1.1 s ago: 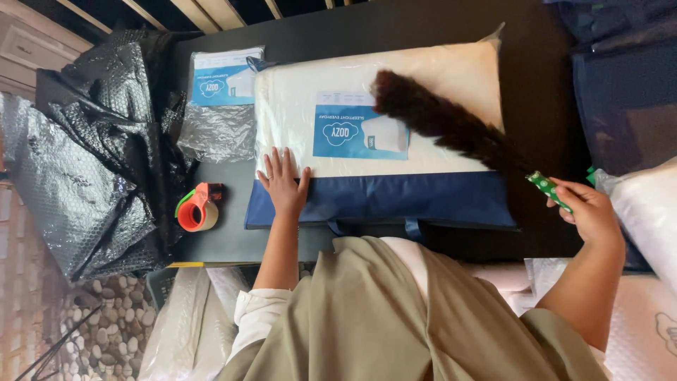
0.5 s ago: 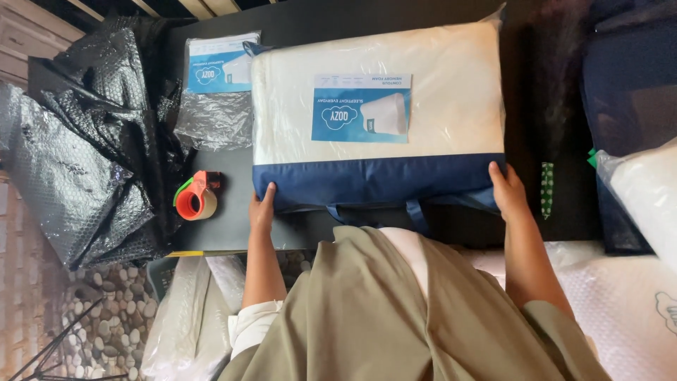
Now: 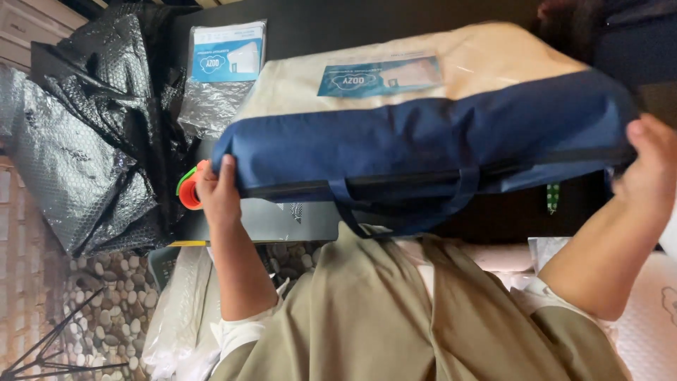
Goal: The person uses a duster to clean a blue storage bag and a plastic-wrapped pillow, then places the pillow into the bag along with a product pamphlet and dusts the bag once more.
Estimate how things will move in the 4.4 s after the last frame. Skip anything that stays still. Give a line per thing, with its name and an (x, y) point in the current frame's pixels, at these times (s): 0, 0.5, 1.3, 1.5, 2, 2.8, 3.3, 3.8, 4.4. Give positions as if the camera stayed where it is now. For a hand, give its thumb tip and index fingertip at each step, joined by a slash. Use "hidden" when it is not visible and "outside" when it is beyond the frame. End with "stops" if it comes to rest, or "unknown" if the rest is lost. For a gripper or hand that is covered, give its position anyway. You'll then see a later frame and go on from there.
blue storage bag with pillow inside: (423, 122) (372, 98) (379, 93) stops
feather duster with green handle: (569, 34) (569, 34) (569, 34) (536, 72) (304, 166) (333, 38) (315, 51) (357, 59) (375, 55)
left hand: (226, 159)/(229, 174) (219, 127)/(204, 112) (257, 183)/(255, 181) (255, 169)/(245, 158) (303, 163)/(278, 147) (313, 162)/(269, 140) stops
right hand: (631, 127)/(630, 127) (521, 120)/(537, 100) (547, 172)/(581, 165) (561, 160)/(566, 158) (422, 137)/(410, 126) (414, 89)/(408, 81) (408, 100)/(401, 92) (476, 112)/(473, 99) (481, 117)/(478, 103)

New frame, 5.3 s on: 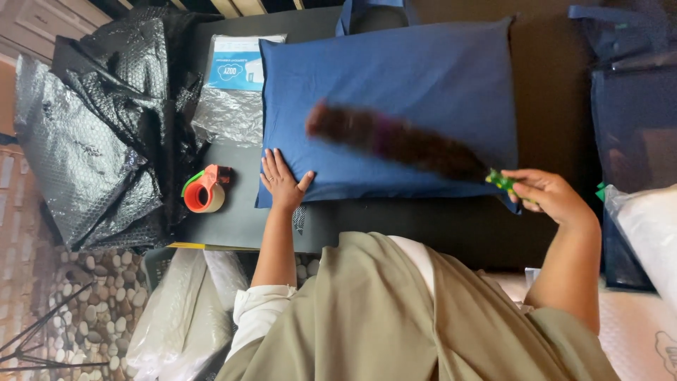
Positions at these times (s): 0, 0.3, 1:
feather duster with green handle: (413, 147) (567, 104) (538, 94)
right hand: (517, 184)/(505, 171) (578, 180)/(582, 170) (573, 187)/(574, 171)

